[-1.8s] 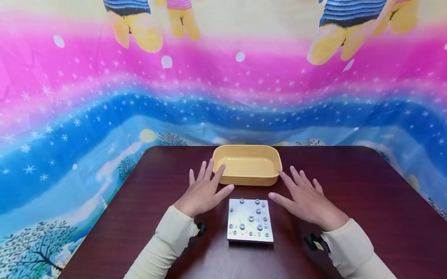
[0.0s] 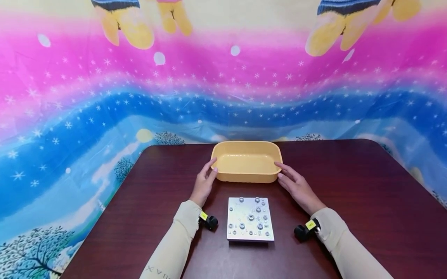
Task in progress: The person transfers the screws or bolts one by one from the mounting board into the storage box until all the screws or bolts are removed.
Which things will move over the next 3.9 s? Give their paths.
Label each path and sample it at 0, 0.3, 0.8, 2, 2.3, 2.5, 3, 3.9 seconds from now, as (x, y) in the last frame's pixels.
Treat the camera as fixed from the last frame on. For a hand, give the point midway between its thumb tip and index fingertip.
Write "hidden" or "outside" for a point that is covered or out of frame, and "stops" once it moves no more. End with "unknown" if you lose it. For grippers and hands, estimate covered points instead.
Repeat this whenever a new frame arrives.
yellow plastic storage box: (247, 162) (246, 162) (245, 166) (246, 172) stops
left hand: (219, 164) (217, 164) (215, 165) (216, 173) stops
right hand: (280, 169) (281, 169) (282, 172) (286, 177) (282, 177) (280, 179) (267, 206) (265, 203)

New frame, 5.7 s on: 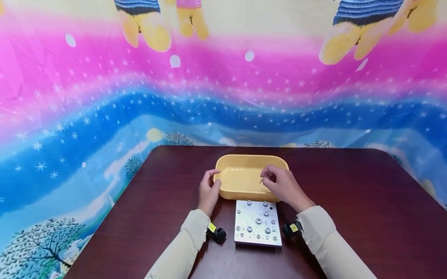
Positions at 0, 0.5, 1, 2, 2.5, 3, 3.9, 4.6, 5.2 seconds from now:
small silver screw: (262, 181) (263, 178) (262, 180) hidden hidden hidden (280, 188) stops
right hand: (265, 179) (265, 179) (263, 181) (263, 177) (267, 175) (274, 186) (280, 211) (278, 227) (279, 230)

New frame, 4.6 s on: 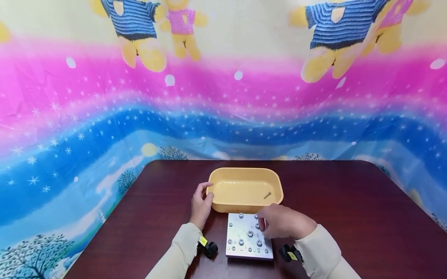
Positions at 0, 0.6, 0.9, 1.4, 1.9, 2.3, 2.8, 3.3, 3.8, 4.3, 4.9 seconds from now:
small silver screw: hidden hidden hidden hidden (260, 227) (257, 220) (257, 199) (254, 192) (254, 194) (254, 192) (247, 186)
right hand: (267, 235) (268, 238) (269, 238) (264, 236) (259, 231) (259, 222) (257, 200) (255, 194) stops

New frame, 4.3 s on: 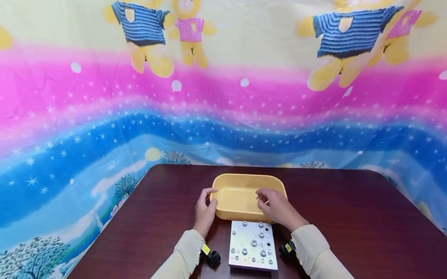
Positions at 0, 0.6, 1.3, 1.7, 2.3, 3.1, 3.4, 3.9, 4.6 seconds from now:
small silver screw: (258, 198) (251, 192) stops
right hand: (258, 199) (259, 198) (260, 198) (268, 227) (279, 262) (279, 263) (278, 263) (278, 262) (273, 259)

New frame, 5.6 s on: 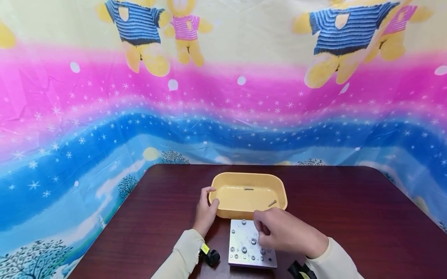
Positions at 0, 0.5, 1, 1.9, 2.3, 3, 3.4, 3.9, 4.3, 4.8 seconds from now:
small silver screw: (260, 233) (258, 202) (256, 193) (255, 199) (254, 197) (254, 197) (262, 196) (273, 194) stops
right hand: (265, 235) (260, 204) (257, 195) (256, 200) (256, 197) (257, 193) (256, 208) (259, 235) (257, 243) (259, 244)

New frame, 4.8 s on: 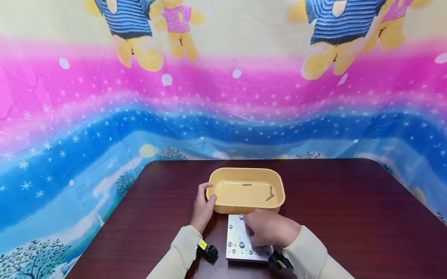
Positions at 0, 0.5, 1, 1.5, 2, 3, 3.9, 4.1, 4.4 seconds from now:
large silver bolt: (251, 235) (251, 234) (251, 233) (252, 230) (245, 222) (255, 195) (249, 202) stops
right hand: (256, 240) (256, 240) (253, 237) (253, 235) (246, 224) (254, 198) stops

